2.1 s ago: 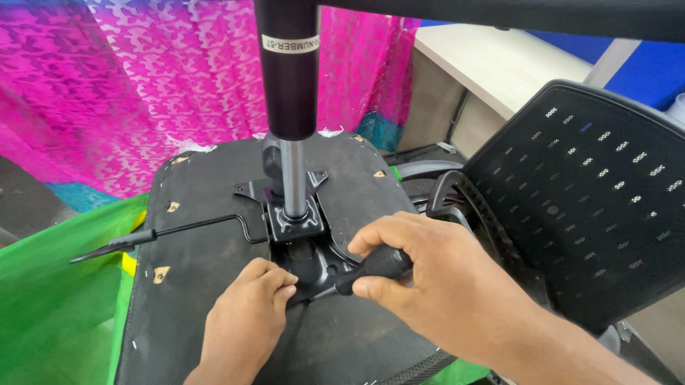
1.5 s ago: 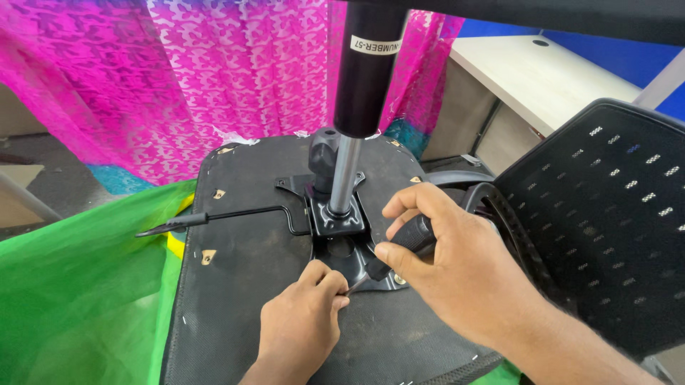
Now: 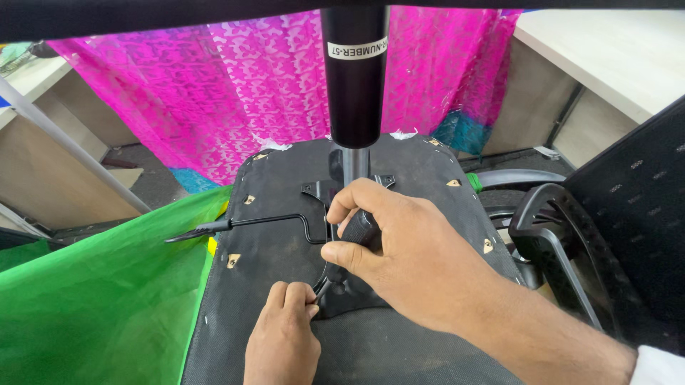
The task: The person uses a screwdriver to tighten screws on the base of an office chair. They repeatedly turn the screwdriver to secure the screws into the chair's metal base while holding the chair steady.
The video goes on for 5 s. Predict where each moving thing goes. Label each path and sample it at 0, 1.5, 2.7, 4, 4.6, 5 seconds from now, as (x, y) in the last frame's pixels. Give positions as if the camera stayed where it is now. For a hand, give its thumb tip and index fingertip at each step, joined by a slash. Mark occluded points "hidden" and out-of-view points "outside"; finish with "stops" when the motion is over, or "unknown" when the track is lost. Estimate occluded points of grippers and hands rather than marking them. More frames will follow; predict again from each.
black-handled screwdriver: (342, 260) (306, 257) (295, 248) (298, 274) (313, 245) (285, 228)
left hand: (312, 305)/(308, 296) (318, 303)/(316, 294) (316, 300)/(316, 296) (319, 299)/(314, 294) (320, 291)/(318, 292) (321, 294)/(315, 293)
right hand: (328, 254)/(341, 231) (290, 247)/(322, 234) (294, 274)/(305, 238) (331, 268)/(303, 265) (324, 241)/(334, 208) (282, 248)/(295, 237)

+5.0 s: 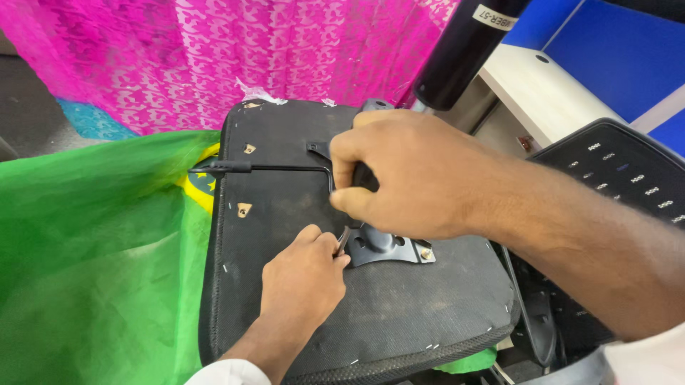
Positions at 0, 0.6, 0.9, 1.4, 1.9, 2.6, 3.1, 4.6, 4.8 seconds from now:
black-handled screwdriver: (362, 184) (380, 216) (382, 211) (361, 197) (393, 201) (368, 206) (355, 194) (366, 210) (373, 233)
right hand: (358, 203)/(369, 195) (396, 174)/(392, 162) (400, 169)/(386, 159) (335, 140)/(332, 129) (351, 179)/(357, 192) (370, 174)/(361, 175) (345, 125)/(327, 152) (360, 130)/(349, 150) (349, 150)/(345, 206)

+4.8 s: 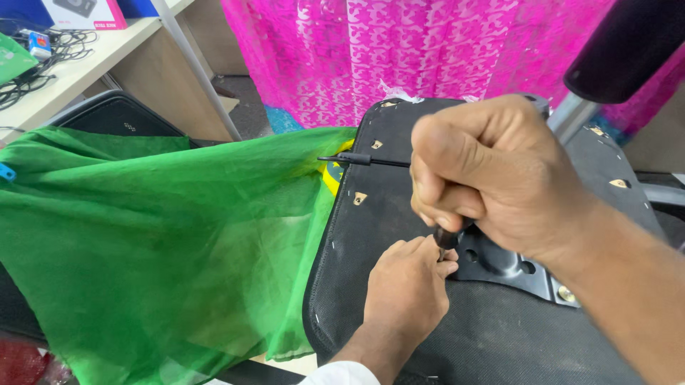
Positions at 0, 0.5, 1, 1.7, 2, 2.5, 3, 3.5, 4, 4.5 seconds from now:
black-handled screwdriver: (449, 227) (462, 204) (484, 202) (480, 201) (472, 202) (474, 192) (469, 200) (476, 197) (472, 193) (478, 187)
left hand: (450, 260)/(446, 260) (443, 264)/(440, 259) (448, 265)/(441, 262) (444, 270)/(437, 262) (444, 267)/(438, 263) (444, 270)/(433, 264) (447, 266)/(435, 260) (446, 263)/(433, 262) (443, 262)/(437, 264) (444, 260)/(431, 269)
right hand: (426, 130)/(424, 194) (419, 141)/(457, 137) (473, 149)/(510, 126) (510, 166)/(468, 130) (466, 153)/(466, 142) (502, 128)/(474, 141) (493, 146)/(464, 149) (482, 154)/(482, 145) (497, 139)/(466, 138) (490, 148)/(474, 112)

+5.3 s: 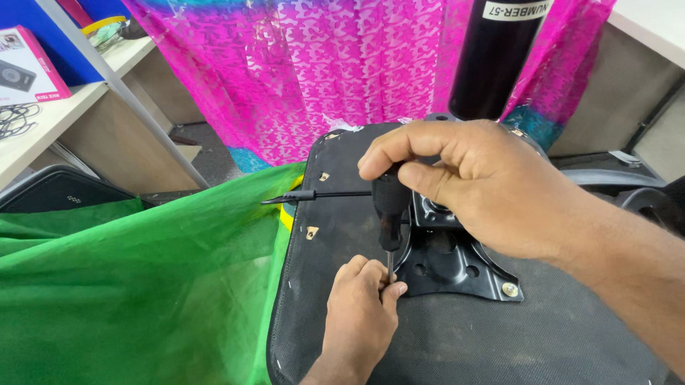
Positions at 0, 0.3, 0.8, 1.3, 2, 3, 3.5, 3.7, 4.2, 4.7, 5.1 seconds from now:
black-handled screwdriver: (390, 217) (401, 217) (398, 216) (394, 213) (387, 210) (397, 216) (393, 215) (399, 221) (374, 221) (399, 206) (397, 210)
left hand: (402, 284)/(391, 284) (401, 281)/(387, 282) (406, 282)/(392, 286) (417, 285)/(386, 285) (396, 285)/(395, 283) (399, 284)/(395, 282) (408, 285)/(387, 284) (398, 281)/(401, 274) (399, 277)/(391, 280) (401, 279)/(398, 282) (401, 277)/(400, 274)
right hand: (395, 176)/(365, 174) (385, 177)/(395, 164) (397, 174)/(386, 155) (418, 158)/(394, 148) (407, 163)/(383, 151) (398, 181)/(408, 163) (409, 172)/(395, 157) (394, 186)/(404, 163) (373, 188)/(365, 162) (417, 156)/(395, 148) (401, 168)/(397, 154)

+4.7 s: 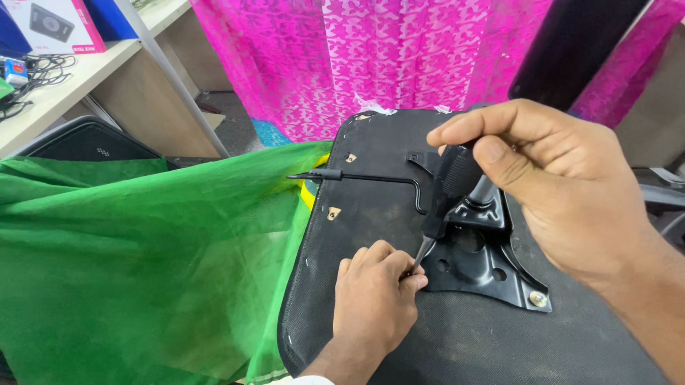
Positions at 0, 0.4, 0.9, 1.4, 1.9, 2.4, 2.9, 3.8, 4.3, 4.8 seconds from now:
black-handled screwdriver: (443, 200) (442, 204) (436, 215) (440, 201) (434, 203) (457, 201) (427, 201) (433, 203) (373, 205) (422, 204)
right hand: (475, 147)/(448, 136) (455, 159)/(451, 143) (433, 178)/(431, 152) (462, 149)/(437, 128) (461, 141)/(433, 133) (466, 133)/(479, 118) (436, 154)/(428, 130) (459, 140)/(442, 133) (417, 175)/(425, 131) (432, 166)/(415, 132)

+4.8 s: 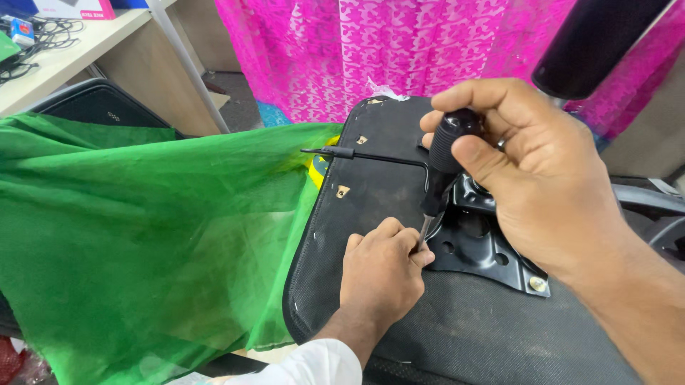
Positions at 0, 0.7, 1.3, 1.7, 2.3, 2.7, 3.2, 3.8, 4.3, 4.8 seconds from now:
black-handled screwdriver: (440, 180) (444, 176) (446, 183) (478, 191) (461, 183) (462, 184) (467, 172) (452, 174) (444, 172) (453, 180)
right hand: (453, 142)/(438, 108) (480, 115)/(456, 112) (489, 123)/(457, 110) (542, 45)/(478, 97) (468, 104)/(496, 94) (502, 57)/(477, 139) (496, 86)/(464, 98) (425, 120)/(442, 125) (441, 134)/(425, 106) (444, 130)/(446, 107)

